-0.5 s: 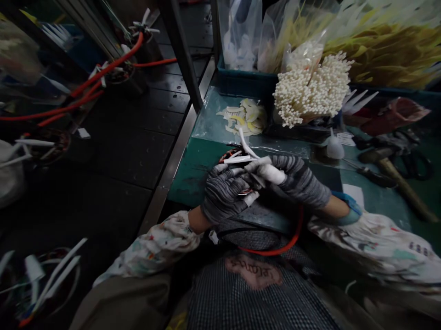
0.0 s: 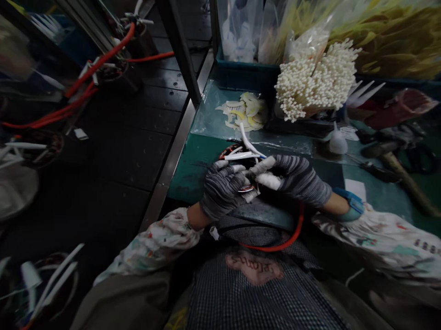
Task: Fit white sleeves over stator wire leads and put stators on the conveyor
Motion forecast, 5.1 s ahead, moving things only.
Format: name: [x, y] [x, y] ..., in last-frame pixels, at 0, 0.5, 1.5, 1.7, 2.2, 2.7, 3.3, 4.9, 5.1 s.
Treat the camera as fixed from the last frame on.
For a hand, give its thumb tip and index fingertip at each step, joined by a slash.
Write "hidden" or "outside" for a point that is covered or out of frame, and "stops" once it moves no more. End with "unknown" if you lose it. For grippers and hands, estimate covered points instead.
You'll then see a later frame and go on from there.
small white squeeze bottle: [338, 142] [338, 142] [338, 142] [338, 142] [338, 142] [338, 142] [338, 142] hidden [347, 139]
thin white cable tie: [251, 181] [262, 178] [267, 167] [267, 166] [266, 158] [267, 157] [267, 155] hidden [260, 156]
thin white cable tie: hidden hidden hidden hidden [285, 190] [253, 208] [241, 192] [239, 197] [238, 195]
left hand: [258, 189]/[248, 180] [254, 187]/[253, 178] [229, 188]/[234, 185] [237, 195]/[233, 186] [245, 197]/[238, 189] [245, 196]/[238, 189] [240, 197]/[240, 191] [228, 174]/[223, 158] [240, 160]/[231, 144]
right hand: [256, 178]/[252, 176] [258, 206]/[253, 212] [258, 146]/[256, 128] [280, 125]/[287, 115] [338, 152]/[332, 141] [282, 228]/[259, 227] [242, 176]/[238, 177] unknown

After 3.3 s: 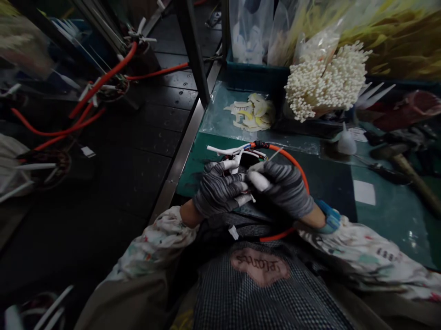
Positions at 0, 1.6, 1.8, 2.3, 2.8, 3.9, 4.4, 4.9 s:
copper-wound stator with orange cable: [247, 171] [255, 168] [254, 170] [261, 185] [251, 187] [296, 175] [300, 170] [291, 166]
small white squeeze bottle: [347, 143] hidden [357, 140] [271, 212] [270, 214] [308, 197] [304, 185] [351, 180]
thin white cable tie: [275, 154] hidden [268, 155] [288, 210] hidden hidden hidden [309, 177]
thin white cable tie: [249, 190] [247, 195] [245, 193] [256, 228] [261, 235] [294, 217] [300, 209] [290, 207]
left hand: [248, 194]/[247, 189] [237, 171]/[231, 156] [249, 158]/[239, 143] [246, 185]/[246, 161] [242, 204]/[237, 181] [295, 165]/[290, 149] [304, 152]/[290, 146] [292, 160]/[279, 147]

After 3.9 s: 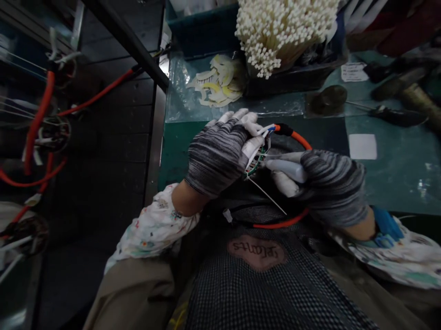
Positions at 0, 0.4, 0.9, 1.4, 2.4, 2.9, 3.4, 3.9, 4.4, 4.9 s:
copper-wound stator with orange cable: [252, 154] [258, 147] [249, 144] [233, 147] [219, 162] [102, 201] [38, 161] [83, 133] stops
copper-wound stator with orange cable: hidden hidden hidden hidden [42, 260] [42, 260] [42, 260] [67, 255] [94, 250] [122, 245]
small white squeeze bottle: [288, 170] [284, 156] [336, 138] [331, 95] stops
thin white cable tie: hidden hidden [286, 147] [272, 161] hidden hidden hidden hidden hidden hidden
thin white cable tie: [267, 196] [276, 186] [269, 184] [237, 192] [206, 192] hidden hidden hidden hidden hidden
left hand: [260, 139]/[256, 119] [269, 119]/[259, 115] [261, 132]/[248, 119] [250, 150]/[225, 122] [206, 154]/[203, 137] [110, 157]/[89, 150] [95, 201]/[82, 197] outside outside [98, 231]/[90, 212]
right hand: [270, 172]/[269, 162] [265, 156]/[271, 148] [329, 138]/[322, 127] [340, 89]/[384, 41] [267, 179]/[263, 156] [178, 212]/[197, 204] [98, 171]/[112, 179] [55, 201]/[69, 200] unknown

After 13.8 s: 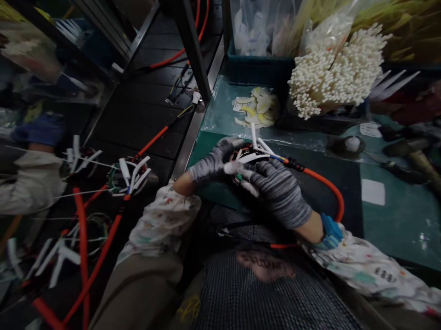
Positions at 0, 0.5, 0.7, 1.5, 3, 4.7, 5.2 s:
copper-wound stator with orange cable: [247, 165] [250, 185] [250, 185] [274, 188] [287, 183] [295, 178] [299, 178]
curved green circuit board: [240, 175] hidden hidden hidden [273, 197] [281, 195] [286, 193]
left hand: [242, 170]/[243, 139] [244, 211]/[251, 165] [246, 213]/[248, 164] [271, 205]/[275, 168] [286, 196]/[288, 159] [287, 194]/[295, 155] [292, 193]/[303, 157]
right hand: [242, 178]/[240, 172] [253, 204]/[243, 202] [249, 204]/[239, 200] [270, 194]/[282, 160] [292, 200]/[288, 181] [294, 200]/[290, 188] [290, 193]/[288, 173]

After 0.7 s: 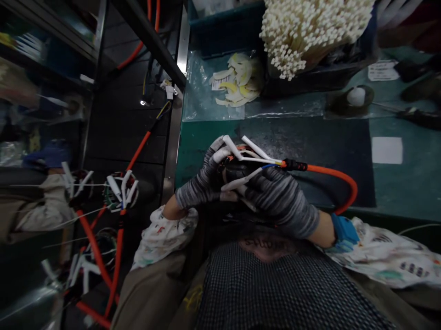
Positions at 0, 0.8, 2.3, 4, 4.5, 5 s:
copper-wound stator with orange cable: [241, 170] [264, 169] [279, 160] [287, 153] [291, 153] [241, 152]
curved green circuit board: hidden hidden [265, 178] [273, 175] [277, 172] [225, 162]
left hand: [238, 200]/[232, 149] [261, 188]/[258, 148] [278, 175]/[269, 134] [279, 172]/[278, 128] [284, 170]/[289, 128] [249, 168]/[236, 126]
right hand: [241, 190]/[231, 187] [259, 176]/[264, 137] [287, 178]/[280, 158] [290, 177]/[283, 165] [283, 170]/[275, 150] [254, 166]/[243, 163]

